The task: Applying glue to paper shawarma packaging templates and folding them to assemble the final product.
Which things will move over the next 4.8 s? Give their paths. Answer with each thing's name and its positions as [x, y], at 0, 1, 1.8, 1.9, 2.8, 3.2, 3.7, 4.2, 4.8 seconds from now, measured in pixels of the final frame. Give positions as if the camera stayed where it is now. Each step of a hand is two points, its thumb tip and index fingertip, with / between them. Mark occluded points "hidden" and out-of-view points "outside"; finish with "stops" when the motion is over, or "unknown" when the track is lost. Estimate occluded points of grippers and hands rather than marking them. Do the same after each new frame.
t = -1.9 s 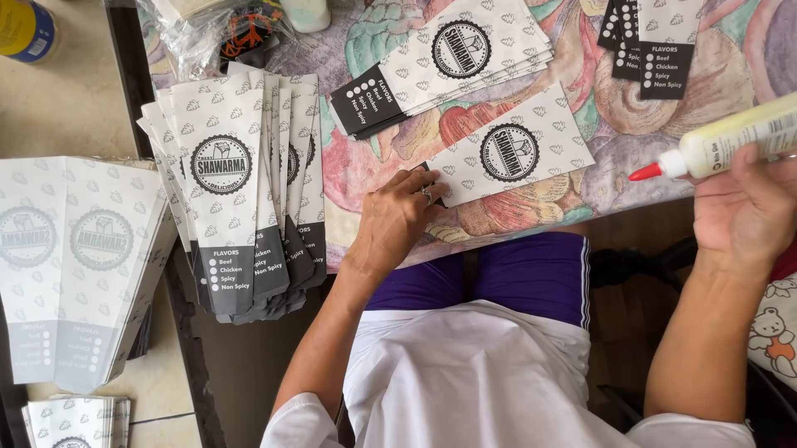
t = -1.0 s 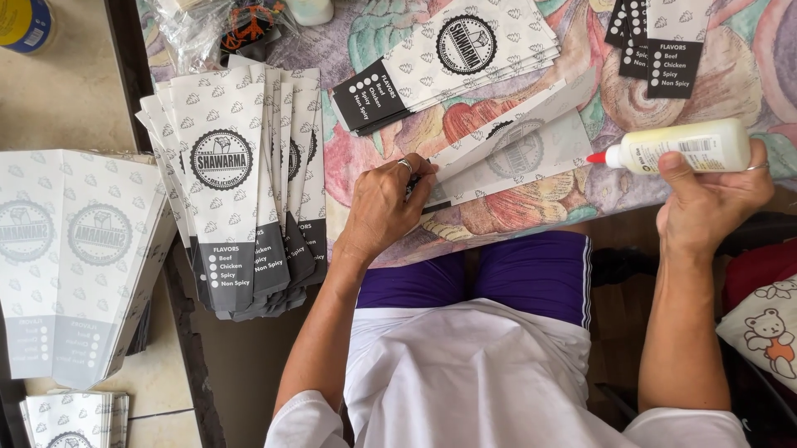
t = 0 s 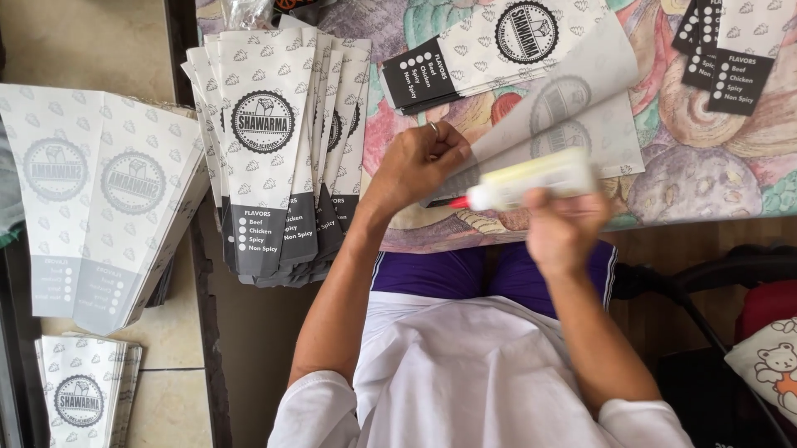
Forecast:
white glue bottle with red tip: [529, 182] [714, 157] stops
printed paper shawarma sleeve: [552, 129] [553, 145] [551, 145] [552, 145] [552, 148] [555, 147] [554, 143] [548, 159] [289, 108]
printed paper shawarma sleeve: [521, 35] [521, 35] [521, 35] [521, 35] [521, 35] [521, 35] [521, 35] [521, 35] [523, 59]
left hand: [466, 156]/[466, 157] [507, 188]/[505, 161] [504, 187]/[503, 154] [504, 187]/[500, 156] [438, 199]/[424, 162] [477, 199]/[502, 154] [496, 192]/[496, 155] [521, 236]/[515, 177] [249, 155]/[213, 138]
right hand: [529, 191]/[560, 168] [543, 199]/[543, 162] [545, 175]/[573, 101] [544, 176]/[586, 94] [564, 177]/[593, 90] [561, 179]/[593, 91] [512, 224]/[511, 134] [600, 79]/[670, 34] [557, 79]/[543, 74]

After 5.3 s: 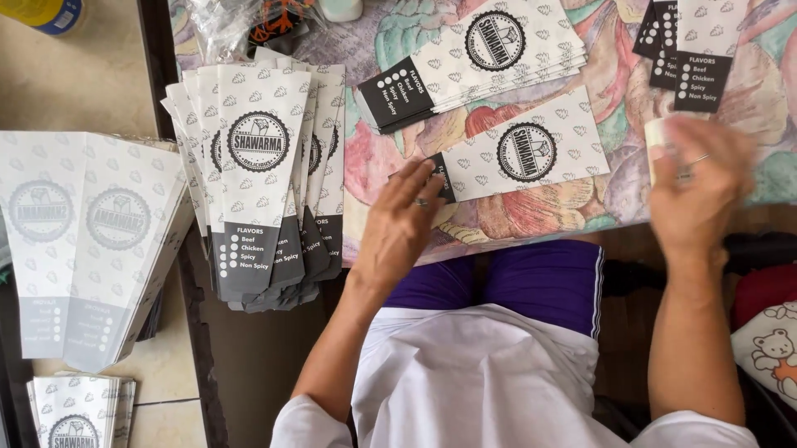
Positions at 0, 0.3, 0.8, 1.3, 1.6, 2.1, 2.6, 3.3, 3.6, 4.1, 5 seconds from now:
white glue bottle with red tip: [663, 152] [674, 166] [695, 165] [670, 160] [694, 157] [529, 184] [570, 155] [684, 143] stops
printed paper shawarma sleeve: [521, 154] [520, 151] [521, 146] [520, 143] [519, 144] [514, 138] [517, 137] [521, 149] stops
left hand: [441, 199]/[442, 179] [455, 202]/[457, 181] [445, 176]/[445, 170] [436, 165]/[426, 172] [435, 166]/[428, 170] [432, 165]/[428, 169] [436, 162]/[428, 171] [462, 192]/[463, 175] [460, 192]/[461, 173] [457, 199]/[482, 163] [463, 184]/[461, 137]
right hand: [663, 149]/[668, 124] [660, 166]/[679, 151] [684, 173]/[734, 163] [660, 164]/[705, 163] [681, 157]/[727, 162] [518, 192]/[553, 175] [580, 161]/[615, 128] [491, 224]/[502, 189] [534, 212]/[565, 144] [501, 200]/[491, 148] [536, 138]/[569, 72]

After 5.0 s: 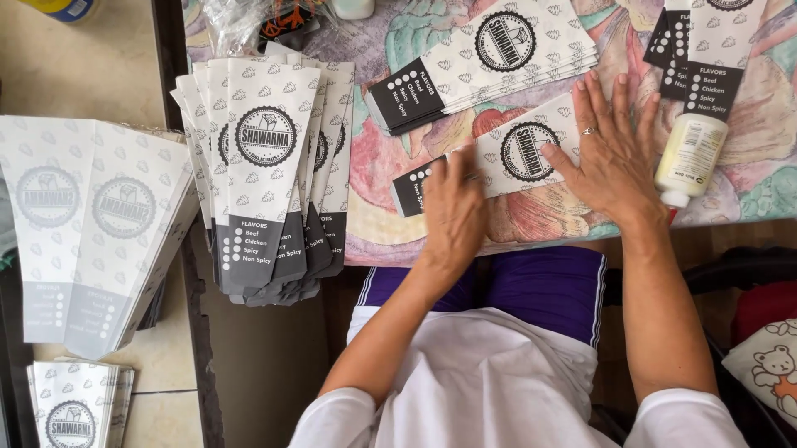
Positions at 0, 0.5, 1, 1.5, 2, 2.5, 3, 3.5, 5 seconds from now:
white glue bottle with red tip: [691, 157] [691, 157] [691, 157] [691, 157] [752, 158] [634, 168] [701, 162] [543, 188] [684, 155]
printed paper shawarma sleeve: [524, 153] [521, 162] [426, 170] [244, 137] stops
printed paper shawarma sleeve: [501, 44] [501, 44] [504, 65] [523, 151] [522, 155] [527, 150] [525, 149] [522, 146] [522, 153]
left hand: [468, 187]/[468, 140] [471, 209]/[462, 167] [356, 209]/[347, 229] [385, 180]/[400, 157] [460, 199]/[463, 181] [451, 167]/[438, 176] [448, 166]/[443, 170] [444, 164]/[440, 168] [471, 194]/[472, 164]
right hand: [543, 144]/[579, 79] [551, 124]/[592, 59] [525, 96]/[510, 77] [648, 152]/[637, 137] [725, 164]/[753, 148] [618, 175]/[655, 159] [686, 161]/[728, 161] [527, 195]/[564, 179] [566, 191]/[619, 131]

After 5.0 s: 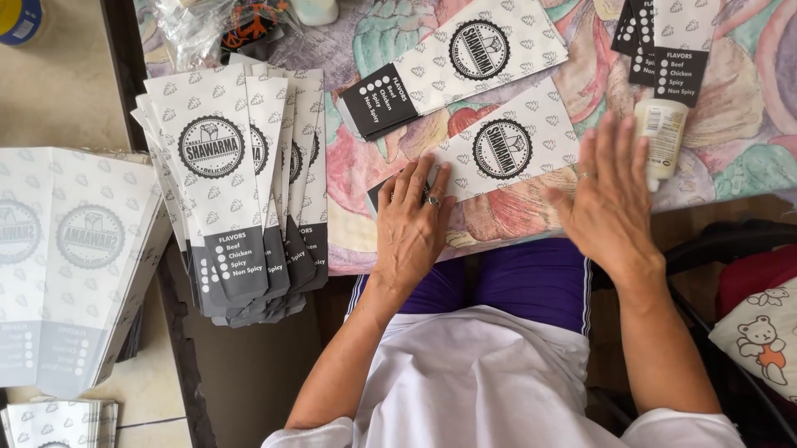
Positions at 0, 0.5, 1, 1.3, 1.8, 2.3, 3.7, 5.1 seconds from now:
white glue bottle with red tip: [660, 139] [660, 139] [660, 139] [660, 139] [660, 139] [651, 145] [591, 160] [658, 137]
printed paper shawarma sleeve: [497, 151] [497, 151] [489, 165] [458, 200] [221, 152] stops
printed paper shawarma sleeve: [473, 52] [473, 52] [473, 52] [471, 52] [497, 140] [501, 145] [496, 139] [502, 147]
left hand: [450, 196]/[447, 166] [443, 206]/[439, 166] [464, 256]/[448, 196] [391, 245]/[389, 245] [268, 180]/[255, 165] [441, 196]/[443, 181] [422, 161]/[412, 166] [440, 202]/[449, 182]
right hand: [544, 186]/[591, 123] [515, 143]/[535, 80] [534, 116]/[561, 75] [510, 80]/[495, 49] [532, 167]/[510, 165] [640, 148]/[668, 116] [587, 164]/[622, 149] [452, 249]/[467, 177]

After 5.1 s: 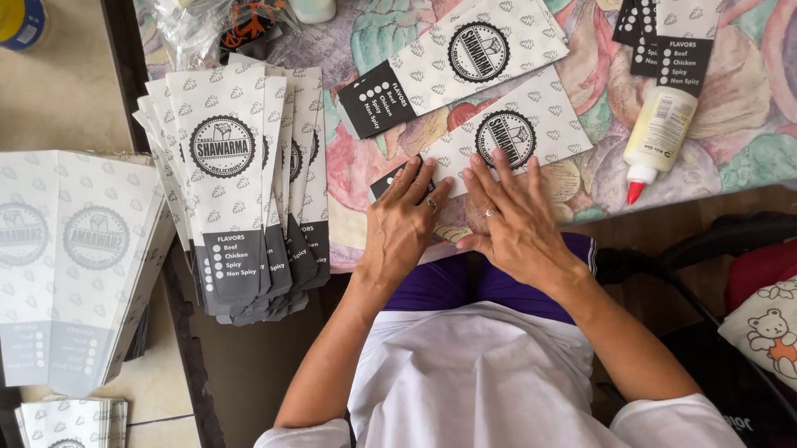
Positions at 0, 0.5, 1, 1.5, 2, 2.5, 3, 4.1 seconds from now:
white glue bottle with red tip: [659, 132] [659, 132] [659, 132] [659, 132] [693, 126] [725, 140] [664, 157] [549, 178]
printed paper shawarma sleeve: [501, 142] [495, 150] [286, 135] [222, 142] stops
printed paper shawarma sleeve: [473, 55] [473, 55] [471, 58] [500, 152] [500, 152] [499, 147] [502, 146] [499, 138]
left hand: [440, 198]/[448, 179] [482, 263]/[450, 188] [252, 213]/[223, 205] [404, 193]/[401, 177] [440, 204]/[443, 185] [432, 191]/[424, 199] [433, 178]/[424, 180] [425, 168]/[408, 179]
right hand: [452, 245]/[466, 172] [566, 146]/[603, 115] [507, 82]/[480, 64] [586, 159]/[558, 147] [670, 139]/[691, 127] [738, 143]/[768, 115] [660, 163]/[708, 157] [548, 184]/[580, 172]

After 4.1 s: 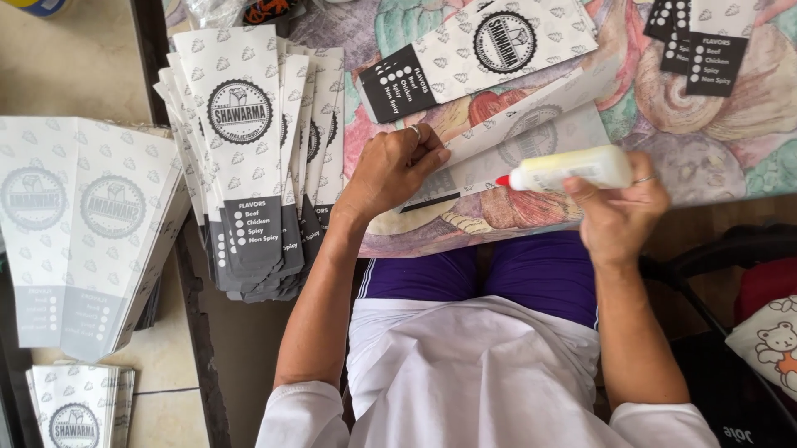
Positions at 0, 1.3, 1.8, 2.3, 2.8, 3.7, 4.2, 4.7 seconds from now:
white glue bottle with red tip: [572, 171] [703, 139] [703, 139] [703, 139] [703, 139] [703, 139] [702, 131] [775, 143]
printed paper shawarma sleeve: [523, 127] [525, 141] [526, 140] [526, 144] [509, 151] [239, 125] [245, 128] [245, 128]
printed paper shawarma sleeve: [499, 45] [499, 45] [499, 45] [499, 45] [499, 45] [519, 72] [536, 143] [537, 138]
left hand: [445, 154]/[427, 164] [467, 209]/[479, 188] [464, 218]/[479, 186] [420, 241]/[433, 203] [489, 235]/[493, 191] [266, 150]/[254, 143] [470, 192]/[467, 173] [463, 183]/[455, 188]
right hand: [569, 177]/[603, 166] [579, 153]/[587, 124] [569, 197]/[599, 136] [571, 201]/[616, 134] [497, 187]/[497, 119] [546, 96]/[530, 89] [680, 142]/[735, 106] [792, 142]/outside

